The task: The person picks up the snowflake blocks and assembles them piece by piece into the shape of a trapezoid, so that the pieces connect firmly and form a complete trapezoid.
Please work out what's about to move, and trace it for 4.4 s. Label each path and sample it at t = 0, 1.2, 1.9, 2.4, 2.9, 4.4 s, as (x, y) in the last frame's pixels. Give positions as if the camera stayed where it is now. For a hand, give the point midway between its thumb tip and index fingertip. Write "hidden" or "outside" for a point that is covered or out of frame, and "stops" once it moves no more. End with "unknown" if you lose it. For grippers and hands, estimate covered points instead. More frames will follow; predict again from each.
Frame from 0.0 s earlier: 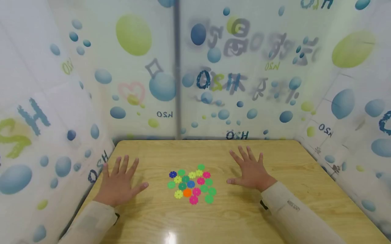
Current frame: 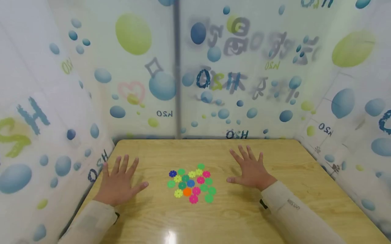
yellow snowflake block: (178, 193) (179, 190) (181, 193) (187, 187) (187, 188) (187, 184)
green snowflake block: (209, 199) (208, 195) (208, 195) (196, 185) (195, 187) (193, 185)

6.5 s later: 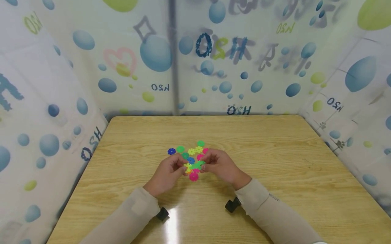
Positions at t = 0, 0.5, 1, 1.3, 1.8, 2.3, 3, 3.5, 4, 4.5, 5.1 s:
yellow snowflake block: (188, 167) (181, 167) stops
green snowflake block: (200, 164) (194, 165) (193, 165) (193, 166) (193, 166) (192, 165) stops
green snowflake block: (208, 159) (208, 159) (208, 159) (209, 159) (215, 166) (206, 161) (202, 163) (200, 165) stops
right hand: (198, 164) (193, 164) (208, 157) (207, 161) (213, 168) (202, 160) (198, 162) (197, 166) (197, 163) (202, 167) (203, 171)

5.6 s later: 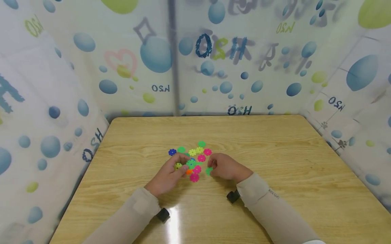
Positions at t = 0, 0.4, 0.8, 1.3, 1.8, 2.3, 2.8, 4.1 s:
green snowflake block: (191, 164) (191, 164) (190, 161) (190, 161) (190, 162) (190, 164) (188, 165) (181, 164)
green snowflake block: (199, 163) (198, 163) (197, 161) (197, 159) (197, 161) (196, 162) (194, 162) (186, 160)
green snowflake block: (209, 171) (209, 173) (206, 157) (204, 157) (203, 160) (201, 158) (199, 157) (191, 156)
right hand: (207, 171) (207, 173) (202, 157) (202, 156) (201, 158) (200, 155) (199, 155) (206, 160)

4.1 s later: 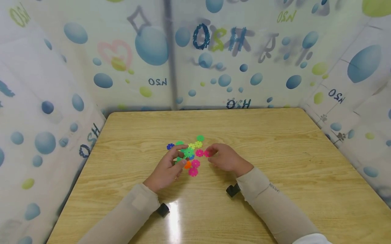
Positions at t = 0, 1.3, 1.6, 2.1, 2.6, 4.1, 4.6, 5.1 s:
pink snowflake block: (207, 154) (210, 163) (204, 153) (200, 151) (199, 155) (195, 151) stops
pink snowflake block: (199, 153) (199, 153) (199, 153) hidden hidden (204, 158) (206, 164) (209, 167)
right hand: (204, 155) (206, 163) (200, 152) (196, 152) (195, 154) (201, 160) (203, 165) (205, 167)

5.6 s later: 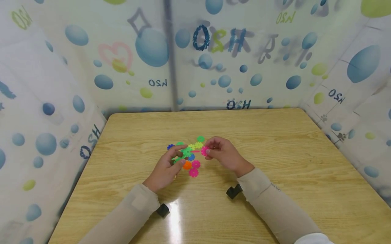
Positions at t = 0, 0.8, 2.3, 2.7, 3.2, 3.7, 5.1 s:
pink snowflake block: (205, 151) (203, 152) (197, 148) (196, 149) (196, 148) (196, 147) (196, 151)
pink snowflake block: (195, 164) (195, 164) (201, 165) (204, 169) (208, 169) (206, 147) (203, 150)
right hand: (202, 150) (201, 150) (198, 165) (201, 171) (204, 168) (202, 147) (201, 150)

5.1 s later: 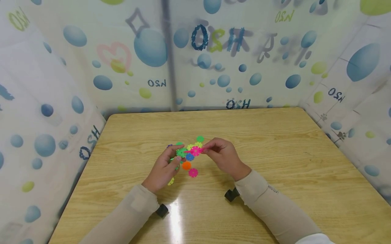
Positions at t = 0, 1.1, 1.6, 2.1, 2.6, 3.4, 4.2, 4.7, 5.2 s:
yellow snowflake block: (171, 182) (168, 191) (167, 188) stops
green snowflake block: (181, 152) (177, 159) (174, 157) (173, 156) (174, 157) (173, 156) (174, 158) (170, 155) (170, 154)
pink snowflake block: (195, 151) (190, 156) (188, 154) (186, 151) (186, 151) (187, 152) (188, 154) (183, 149) (183, 148)
pink snowflake block: (202, 150) (197, 155) (196, 151) (194, 149) (194, 148) (194, 150) (195, 151) (189, 145) (189, 145)
pink snowflake block: (193, 173) (193, 173) (193, 173) (194, 173) (204, 178) (204, 147) (202, 148) (195, 142) (195, 142)
right hand: (200, 150) (195, 156) (194, 155) (191, 178) (200, 179) (200, 146) (199, 145) (204, 138) (200, 145)

